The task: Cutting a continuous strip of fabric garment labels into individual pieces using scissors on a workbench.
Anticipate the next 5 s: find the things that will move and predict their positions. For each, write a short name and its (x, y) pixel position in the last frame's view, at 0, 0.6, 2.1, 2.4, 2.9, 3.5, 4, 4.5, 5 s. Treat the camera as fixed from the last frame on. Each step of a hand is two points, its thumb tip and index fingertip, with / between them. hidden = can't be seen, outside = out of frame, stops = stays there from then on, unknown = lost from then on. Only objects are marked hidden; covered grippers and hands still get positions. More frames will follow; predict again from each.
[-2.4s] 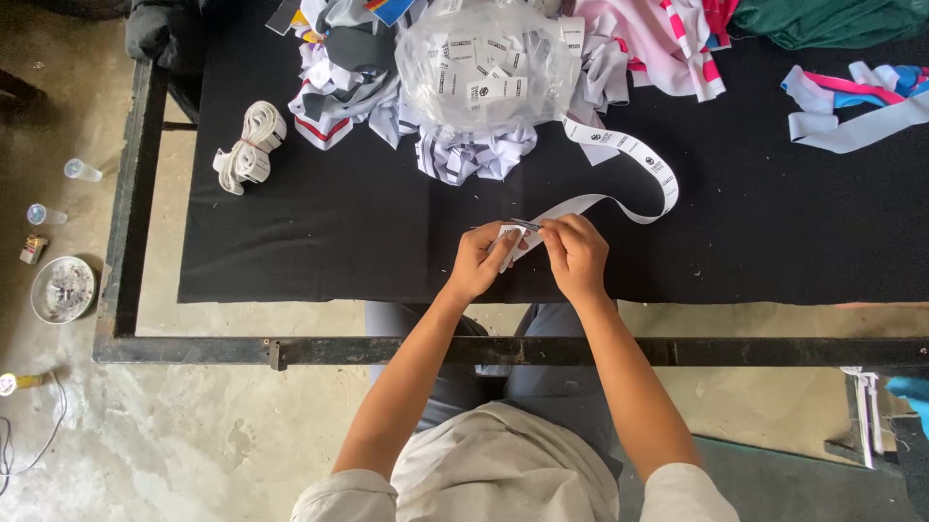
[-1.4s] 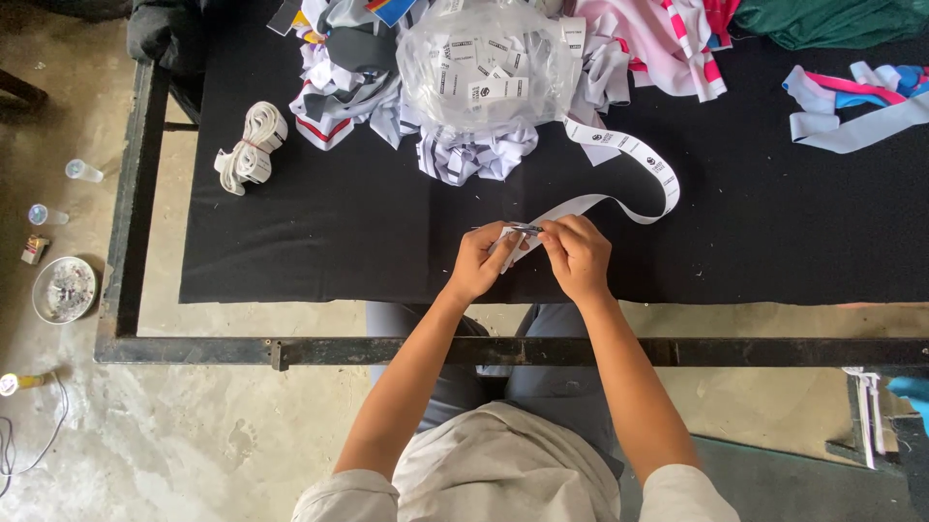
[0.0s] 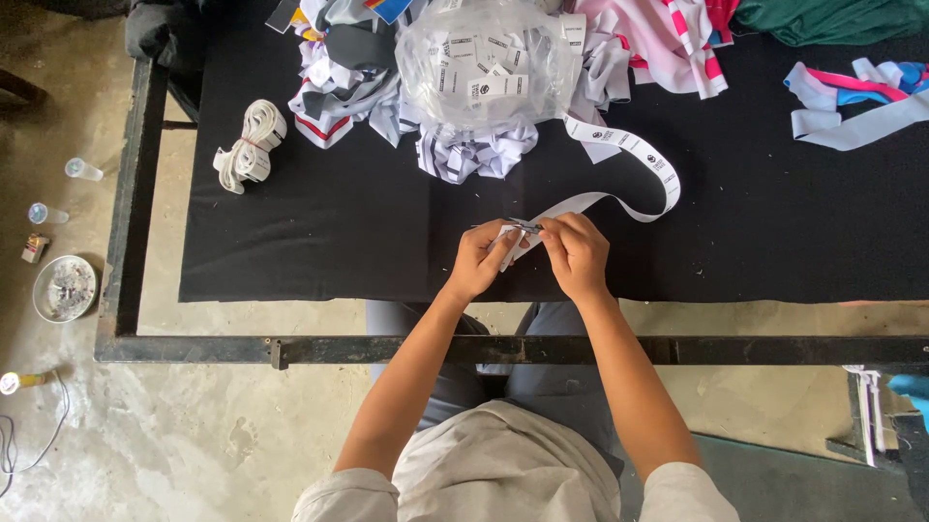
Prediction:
long white printed label strip: (639, 216) (639, 216) (640, 218) (640, 216) (638, 215) (496, 253) (504, 251) (538, 227) (548, 215)
small red and green thread snips: (534, 228) (534, 228) (546, 233) (555, 234) (560, 221) (681, 219) (569, 242) (589, 228) (619, 221)
left hand: (517, 230)/(522, 248) (519, 230)/(522, 252) (525, 233)/(527, 252) (533, 246)/(534, 259) (537, 253)/(527, 250) (428, 193)/(442, 213) (503, 230)/(495, 216) (534, 263)/(524, 264) (516, 247)/(519, 240)
right hand: (542, 228)/(537, 227) (539, 229)/(538, 227) (536, 234)/(535, 225) (538, 232)/(539, 233) (546, 227)/(550, 229) (666, 208)/(666, 220) (552, 253)/(547, 242) (553, 241)/(537, 215) (582, 228)/(556, 188)

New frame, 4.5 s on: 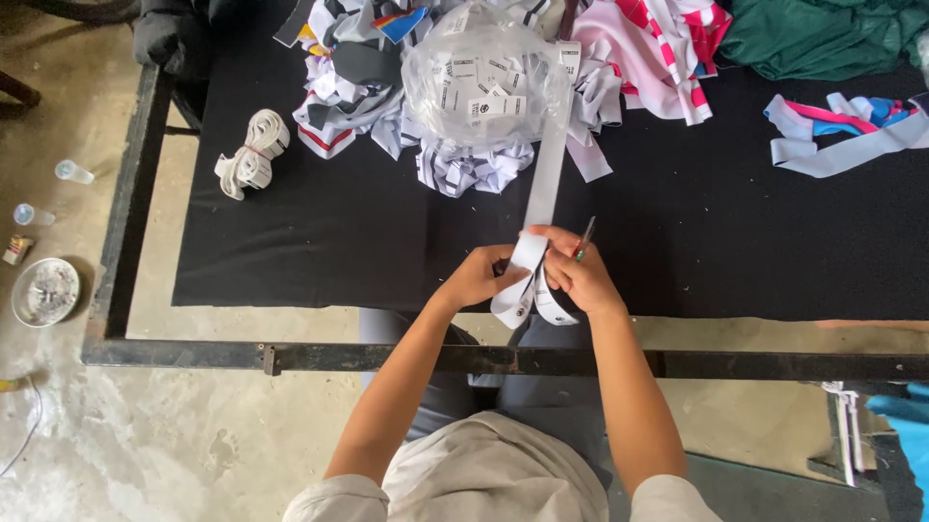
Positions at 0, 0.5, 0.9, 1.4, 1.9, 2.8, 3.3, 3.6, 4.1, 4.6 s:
long white printed label strip: (534, 239) (545, 229) (547, 228) (537, 272) (576, 223) (591, 211) (587, 211) (591, 211) (578, 212) (579, 209)
small red and green thread snips: (584, 242) (613, 235) (607, 236) (576, 275) (659, 248) (525, 283) (538, 273) (546, 269) (562, 266) (575, 262)
left hand: (530, 274)/(520, 275) (513, 258)/(516, 252) (510, 245)/(512, 255) (479, 213)/(483, 208) (490, 240)/(493, 226) (511, 251)/(497, 232) (526, 267)/(520, 226) (531, 265)/(521, 224) (529, 262)/(519, 226) (526, 256)/(523, 244)
right hand: (549, 253)/(533, 228) (578, 241)/(553, 203) (577, 243)/(548, 214) (556, 303)/(532, 316) (651, 216)/(641, 196) (524, 272)/(506, 234) (527, 257)/(521, 228) (535, 253)/(533, 222) (548, 246)/(554, 215) (566, 241)/(574, 211)

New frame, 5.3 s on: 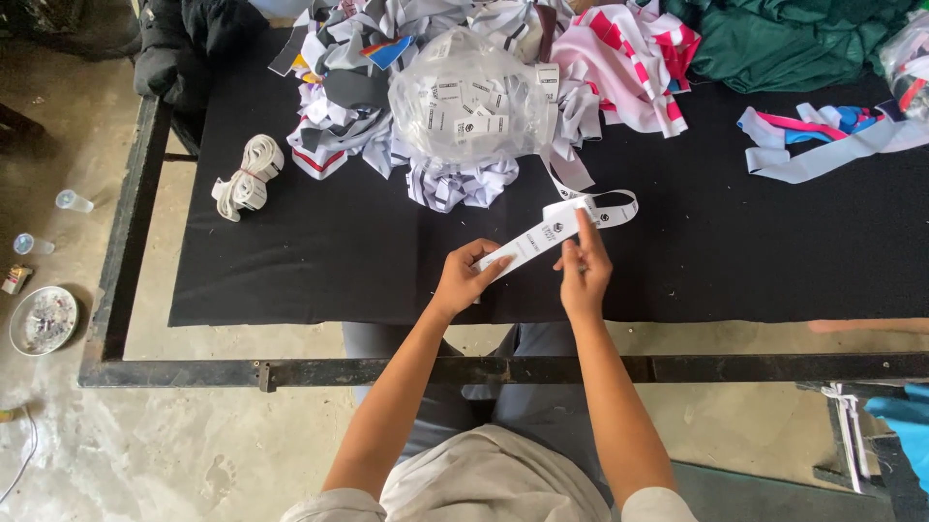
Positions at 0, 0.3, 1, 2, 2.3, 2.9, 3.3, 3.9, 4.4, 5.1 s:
long white printed label strip: (569, 216) (584, 224) (584, 219) (588, 233) (589, 249) (572, 213) (563, 209) (566, 208) (556, 205) (551, 181)
small red and green thread snips: (579, 262) (647, 252) (643, 250) (665, 263) (666, 265) (655, 250) (491, 285) (530, 254) (543, 234) (523, 239)
left hand: (509, 260)/(506, 257) (491, 250)/(485, 237) (468, 235)/(456, 220) (477, 245)/(471, 235) (478, 249)/(476, 254) (450, 227)/(444, 214) (457, 226)/(446, 212) (489, 247)/(475, 213) (496, 266)/(488, 220) (496, 259)/(494, 254)
right hand: (571, 241)/(581, 212) (624, 236)/(647, 209) (621, 234)/(643, 206) (649, 240)/(650, 231) (652, 252)/(654, 244) (621, 240)/(637, 204) (476, 287)/(470, 248) (511, 238)/(504, 219) (520, 227)/(509, 241) (494, 240)/(491, 213)

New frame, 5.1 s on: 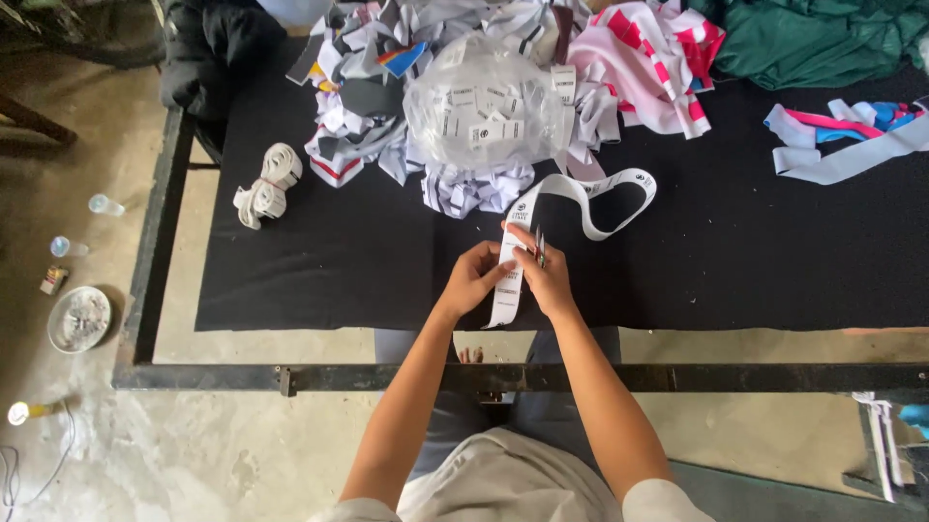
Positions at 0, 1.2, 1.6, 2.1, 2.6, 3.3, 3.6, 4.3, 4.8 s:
long white printed label strip: (569, 187) (579, 184) (576, 187) (582, 199) (579, 204) stops
small red and green thread snips: (540, 246) (575, 218) (557, 229) (521, 260) (549, 247) (543, 251) (542, 249) (532, 253) (533, 253)
left hand: (513, 265)/(511, 260) (516, 283)/(520, 258) (499, 250)/(500, 228) (493, 244)/(498, 225) (501, 254)/(493, 230) (498, 259)/(491, 231) (508, 263)/(503, 233) (513, 268)/(510, 237) (514, 270)/(513, 238)
right hand: (511, 248)/(508, 220) (548, 218)/(554, 184) (540, 229)/(544, 214) (505, 269)/(511, 245) (540, 255)/(537, 231) (553, 239)/(537, 246) (548, 238)/(545, 255) (532, 244)/(538, 261) (533, 244)/(538, 263)

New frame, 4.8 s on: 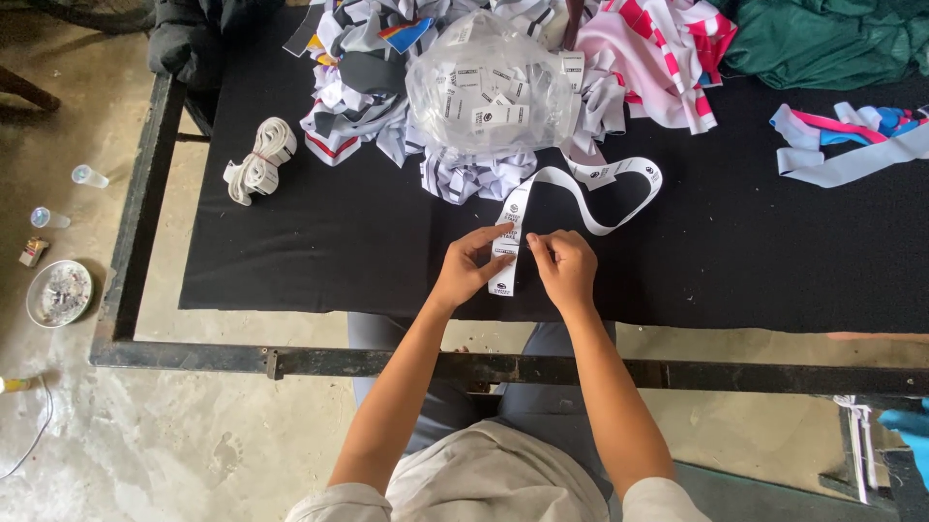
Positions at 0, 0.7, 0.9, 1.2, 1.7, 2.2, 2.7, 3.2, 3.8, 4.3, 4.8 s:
small red and green thread snips: (530, 244) (530, 243) (530, 244) (529, 245) (529, 244) (529, 244) (529, 244) (529, 244) (528, 244) (533, 242) (549, 248)

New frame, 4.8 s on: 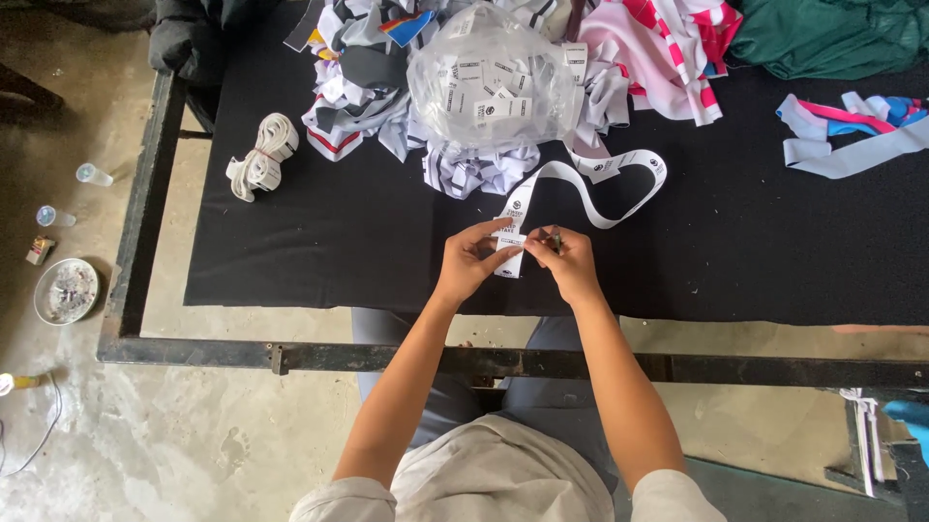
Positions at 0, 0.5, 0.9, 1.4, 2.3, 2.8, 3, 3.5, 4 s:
small red and green thread snips: (552, 242) (550, 240) (571, 236) (565, 234) (596, 193) (514, 55) (497, 74) (556, 210) (548, 268)
short cut white label piece: (509, 257) (510, 256) (528, 253) (517, 258) (544, 196) (479, 82) (476, 99) (483, 111) (483, 111)
left hand: (513, 254)/(507, 223) (513, 254)/(503, 223) (512, 247)/(505, 218) (527, 262)/(520, 240) (501, 235)/(503, 230) (509, 239)/(510, 233) (512, 243)/(515, 236) (509, 240)/(510, 228) (502, 234)/(499, 216)
right hand: (522, 243)/(526, 243) (518, 246)/(522, 240) (535, 246)/(538, 245) (536, 238)/(540, 236) (568, 192)/(571, 194) (504, 72)/(507, 75) (504, 89)/(512, 86) (547, 199)/(542, 193) (538, 254)/(529, 228)

